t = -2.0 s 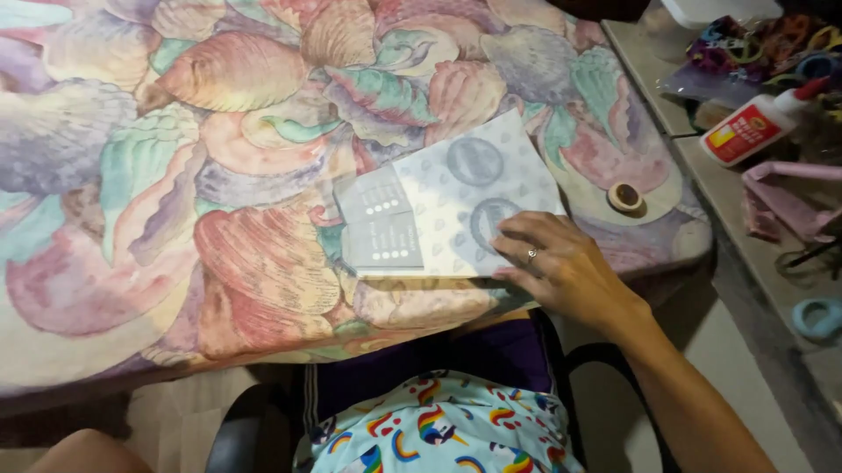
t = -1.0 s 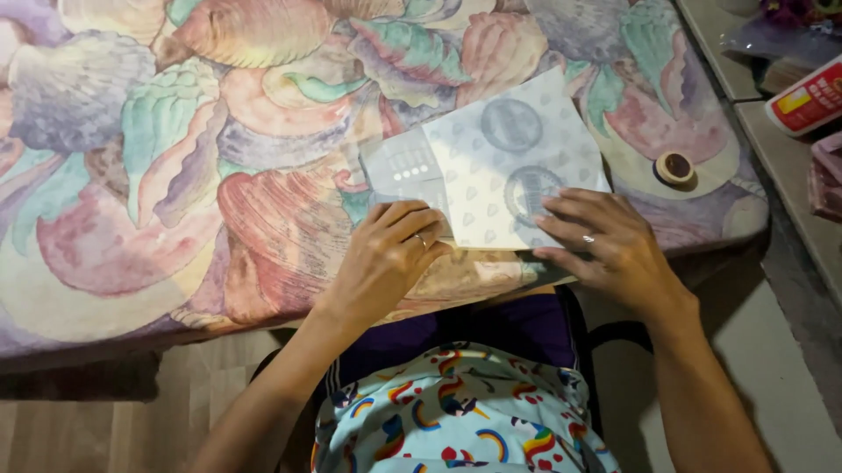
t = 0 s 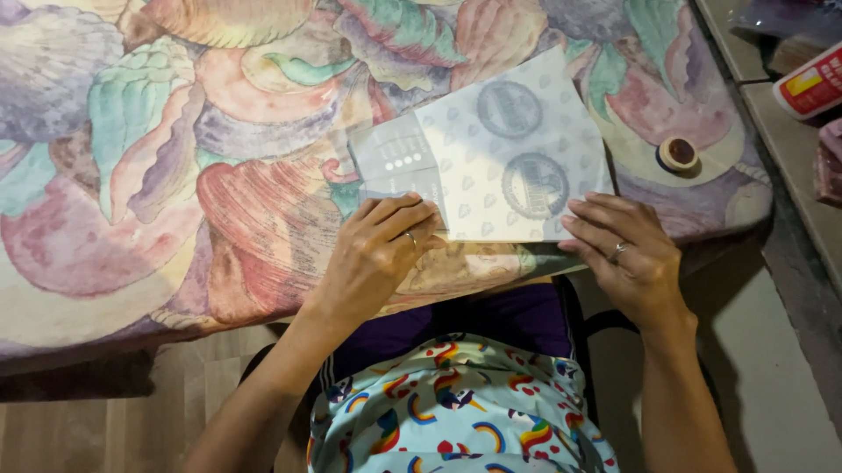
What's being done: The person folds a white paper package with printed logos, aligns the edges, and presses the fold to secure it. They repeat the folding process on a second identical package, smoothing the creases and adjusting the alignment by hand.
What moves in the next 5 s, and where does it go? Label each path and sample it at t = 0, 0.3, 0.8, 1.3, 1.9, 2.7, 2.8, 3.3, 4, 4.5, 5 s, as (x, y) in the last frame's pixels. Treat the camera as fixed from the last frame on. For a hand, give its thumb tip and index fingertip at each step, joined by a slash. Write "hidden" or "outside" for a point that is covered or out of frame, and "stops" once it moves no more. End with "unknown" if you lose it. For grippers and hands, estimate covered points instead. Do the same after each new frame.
left hand: (441, 236)/(434, 226) (440, 237)/(437, 227) (445, 233)/(437, 232) (438, 234)/(433, 226) (436, 239)/(430, 237) (431, 230)/(424, 238) (432, 230)/(423, 238) (434, 231)/(426, 237) (459, 244)/(441, 233) (481, 238)/(482, 239) (484, 240)/(476, 239)
right hand: (561, 241)/(566, 221) (562, 241)/(567, 220) (564, 232)/(565, 222) (566, 236)/(568, 222) (543, 236)/(543, 218) (489, 235)/(488, 221) (489, 234)/(489, 220) (488, 231)/(486, 219) (539, 248)/(533, 220) (576, 235)/(568, 220) (578, 231)/(570, 222)

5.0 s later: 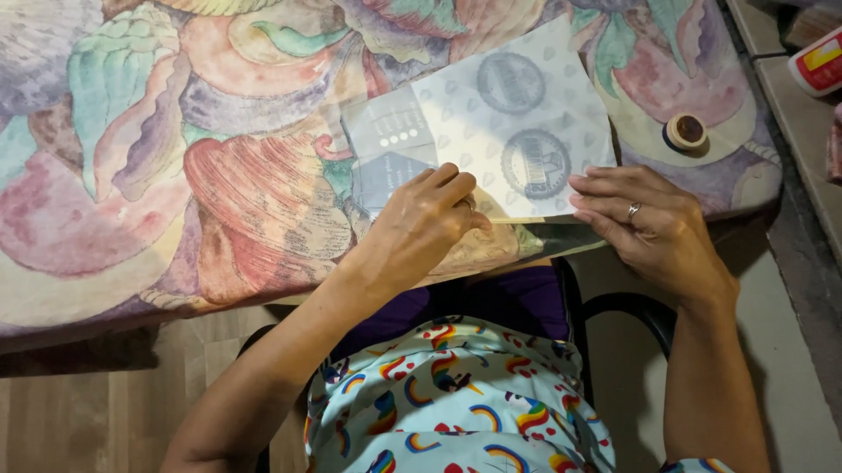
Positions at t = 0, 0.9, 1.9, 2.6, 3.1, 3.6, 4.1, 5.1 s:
right hand: (578, 212)/(569, 202) (522, 222)/(525, 197) (522, 223)/(524, 195) (526, 217)/(524, 196) (528, 212)/(523, 195) (520, 219)/(524, 195) (524, 209)/(523, 198) (515, 224)/(524, 200)

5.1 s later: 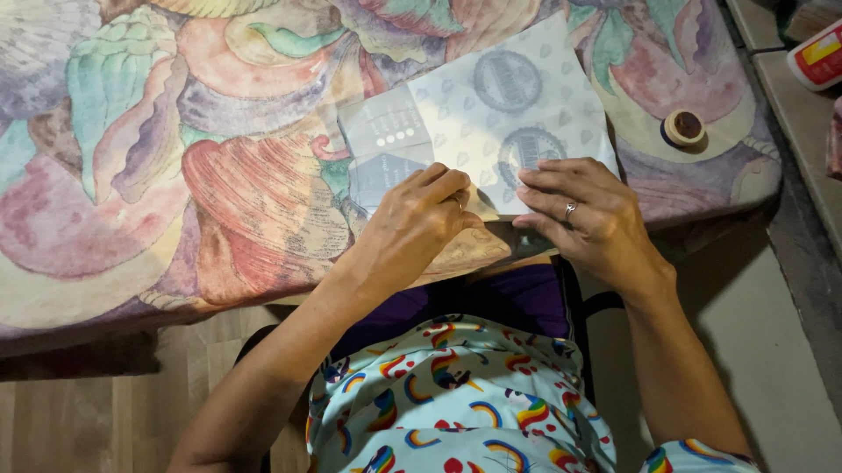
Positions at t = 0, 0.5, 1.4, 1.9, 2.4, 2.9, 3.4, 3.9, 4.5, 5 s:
left hand: (482, 220)/(456, 219) (478, 222)/(456, 214) (484, 218)/(456, 221) (483, 213)/(463, 215) (470, 207)/(465, 205) (471, 209)/(464, 206) (477, 214)/(467, 204) (469, 206)/(465, 206) (390, 204)/(388, 210) (386, 203)/(378, 209)
right hand: (512, 221)/(520, 197) (515, 222)/(519, 192) (515, 214)/(518, 191) (505, 213)/(512, 194) (495, 201)/(501, 199) (490, 205)/(494, 203) (494, 210)/(494, 206) (489, 207)/(489, 203) (463, 204)/(469, 210) (446, 204)/(450, 209)

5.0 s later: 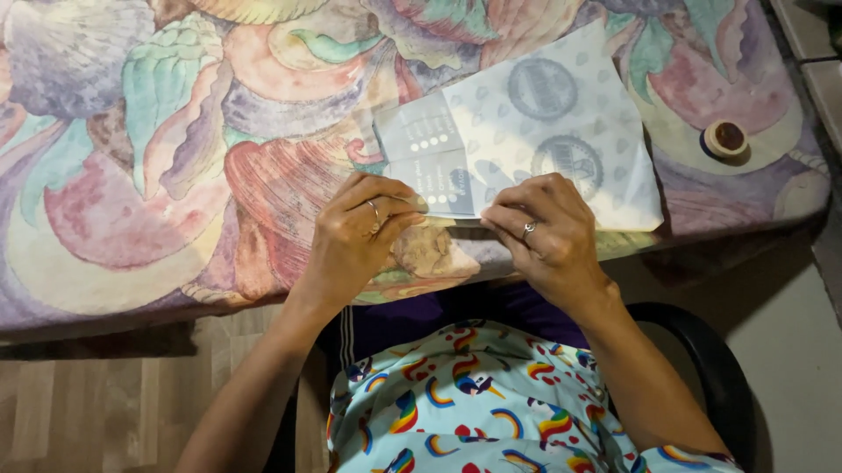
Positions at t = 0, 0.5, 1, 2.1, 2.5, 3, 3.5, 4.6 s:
left hand: (422, 206)/(413, 212) (418, 193)/(405, 205) (411, 193)/(397, 203) (480, 255)/(494, 205) (496, 287)/(526, 203) (467, 237)/(553, 211) (452, 228)/(555, 203) (458, 216)/(572, 200)
right hand: (481, 209)/(485, 214) (481, 203)/(489, 205) (485, 206)/(488, 200) (539, 206)/(541, 204) (533, 207)/(543, 202) (575, 212)/(584, 209) (570, 210)/(585, 207) (616, 209)/(630, 206)

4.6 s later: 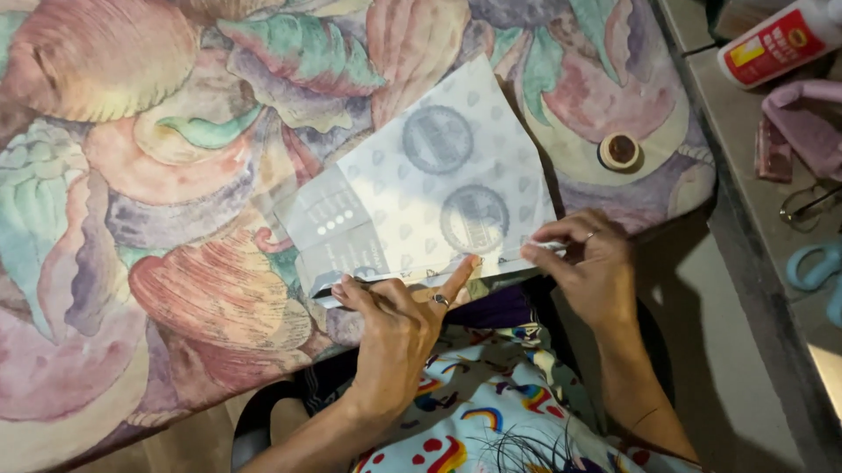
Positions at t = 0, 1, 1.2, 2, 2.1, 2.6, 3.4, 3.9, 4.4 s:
white paper package with printed logos: (424, 200) (427, 209) (422, 192) (386, 211) (388, 209) (386, 199) (381, 200) stops
small round cream cap with brown center: (620, 151) (620, 151) (620, 151) (620, 151) (620, 151) (620, 151) (561, 207) (519, 247) hidden
left hand: (376, 294)/(477, 262) (442, 287)/(469, 240) (415, 297)/(478, 250) (336, 305)/(439, 257) (341, 302)/(439, 257) (350, 311)/(438, 269) (322, 302)/(425, 258) (334, 303)/(424, 259) (327, 300)/(427, 256)
right hand: (524, 248)/(535, 244) (476, 262)/(474, 241) (479, 255)/(478, 233) (515, 311)/(513, 311) (516, 281)/(519, 283) (465, 249)/(487, 249) (529, 203)/(539, 197) (495, 261)/(504, 243) (480, 269)/(489, 253)

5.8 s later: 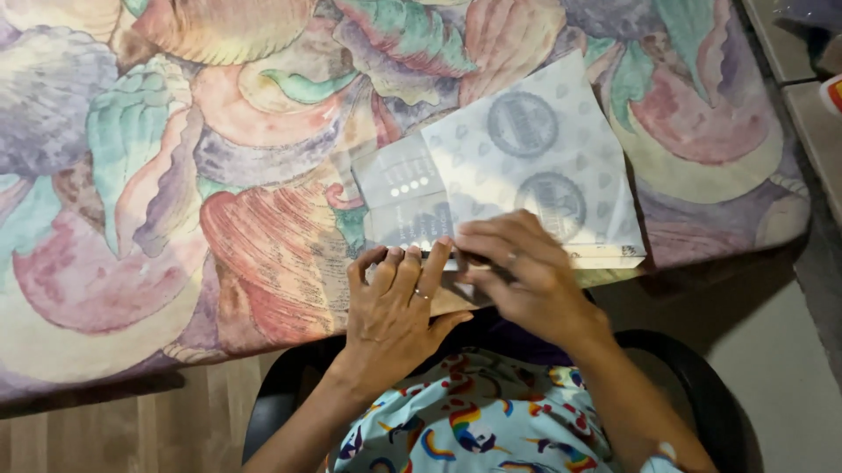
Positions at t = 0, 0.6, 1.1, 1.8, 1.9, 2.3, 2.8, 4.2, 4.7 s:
small round cream cap with brown center: hidden (437, 258) (482, 257) hidden hidden hidden (472, 256) (595, 275) (591, 274)
left hand: (476, 311)/(447, 245) (471, 305)/(462, 254) (478, 299)/(483, 262) (433, 275)/(445, 254) (385, 270)/(390, 240) (450, 275)/(451, 251) (475, 289)/(475, 266) (462, 279)/(490, 254) (470, 280)/(490, 251)
right hand: (471, 267)/(464, 242) (461, 278)/(465, 236) (507, 275)/(503, 261) (509, 272)/(503, 255) (508, 274)/(502, 258) (511, 271)/(505, 261) (513, 271)/(505, 257) (544, 266)/(561, 250) (537, 265)/(576, 243)

